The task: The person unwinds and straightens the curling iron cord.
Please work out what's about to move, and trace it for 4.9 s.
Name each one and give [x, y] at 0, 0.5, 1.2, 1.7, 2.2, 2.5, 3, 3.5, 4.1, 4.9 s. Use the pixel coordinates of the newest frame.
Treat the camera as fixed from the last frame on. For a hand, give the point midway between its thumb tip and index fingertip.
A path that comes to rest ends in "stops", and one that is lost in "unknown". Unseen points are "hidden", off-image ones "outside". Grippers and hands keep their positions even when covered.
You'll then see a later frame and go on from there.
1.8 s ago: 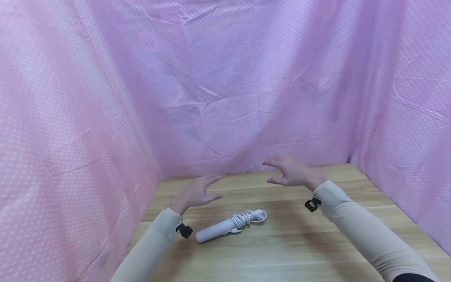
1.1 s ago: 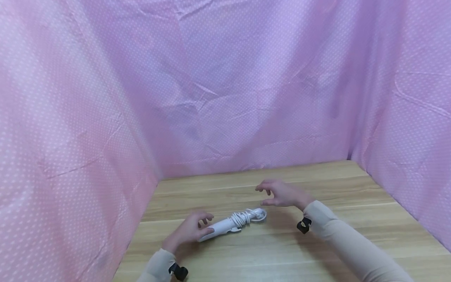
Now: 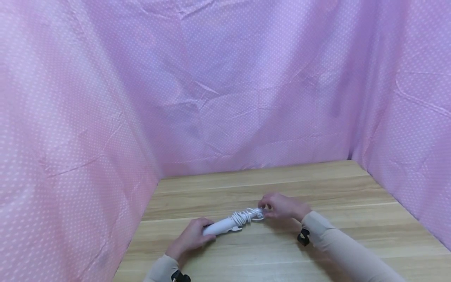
white curling iron with cord: [233, 222] [234, 222] [240, 206] [243, 195] [244, 181] [244, 177] [244, 174] [244, 175] [244, 178] [245, 179]
left hand: [214, 235] [212, 232] [223, 220] [228, 208] [227, 192] stops
right hand: [261, 217] [261, 220] [268, 197] [275, 185] [277, 175] [278, 171] [279, 169] [279, 168] [278, 174] [278, 175]

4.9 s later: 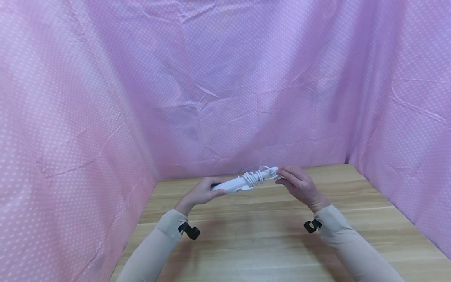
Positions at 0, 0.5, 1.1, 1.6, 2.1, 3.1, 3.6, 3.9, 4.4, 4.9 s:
right hand: [276, 178] [276, 180] [279, 173] [280, 173] [280, 171] [278, 169] [279, 169] [279, 168] [280, 167] [278, 173]

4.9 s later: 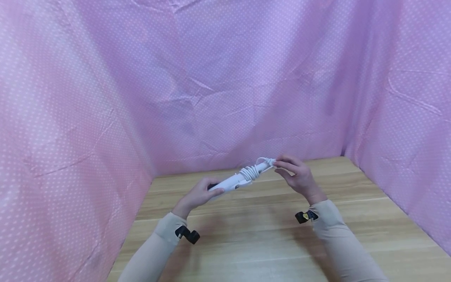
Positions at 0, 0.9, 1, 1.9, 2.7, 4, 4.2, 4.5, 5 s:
white curling iron with cord: [239, 178] [241, 182] [240, 182] [242, 176] [236, 156] [236, 170] [239, 172] [237, 171] [233, 164]
left hand: [225, 190] [226, 194] [226, 194] [225, 187] [219, 168] [218, 180] [219, 182] [217, 181] [214, 175]
right hand: [274, 168] [278, 173] [277, 173] [283, 164] [266, 164] [284, 153] [279, 165] [268, 181] [263, 178]

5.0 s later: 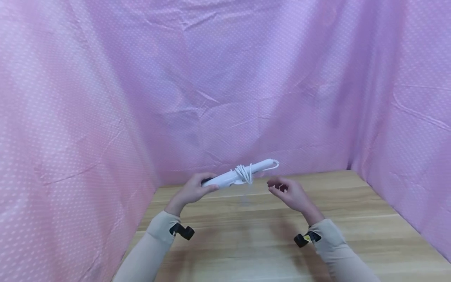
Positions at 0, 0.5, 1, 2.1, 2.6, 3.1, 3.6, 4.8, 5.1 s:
white curling iron with cord: [237, 174] [237, 169] [237, 168] [233, 178] [231, 168] [233, 169] [235, 167] [233, 179] [231, 183]
left hand: [218, 185] [219, 181] [220, 180] [211, 188] [211, 180] [214, 179] [216, 178] [214, 188] [210, 192]
right hand: [268, 189] [257, 181] [249, 181] [299, 168] [282, 198] [267, 193] [249, 187] [275, 169] [293, 163]

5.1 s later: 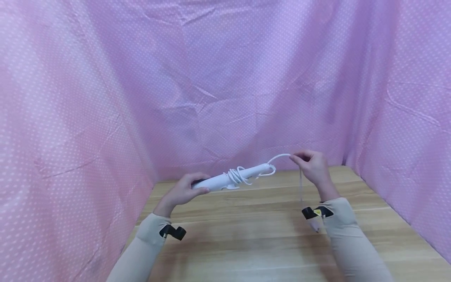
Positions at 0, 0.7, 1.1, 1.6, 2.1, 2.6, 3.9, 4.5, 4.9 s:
white curling iron with cord: [230, 178] [221, 165] [224, 178] [227, 187] [220, 162] [208, 152] [213, 176] [215, 161] [219, 162]
left hand: [209, 187] [204, 176] [205, 187] [206, 193] [201, 174] [193, 167] [191, 184] [197, 170] [202, 171]
right hand: [290, 158] [281, 204] [295, 171] [299, 164] [290, 181] [300, 196] [317, 175] [293, 186] [276, 180]

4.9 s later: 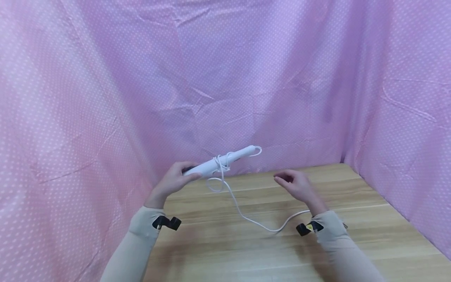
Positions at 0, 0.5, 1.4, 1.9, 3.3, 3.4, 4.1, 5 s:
white curling iron with cord: [216, 163] [219, 161] [224, 157] [222, 157] [219, 185] [217, 177] [205, 163] [209, 189]
left hand: [199, 172] [202, 170] [206, 167] [205, 168] [196, 190] [194, 184] [186, 174] [186, 194]
right hand: [274, 179] [250, 179] [231, 185] [232, 192] [302, 165] [300, 173] [312, 177] [331, 154]

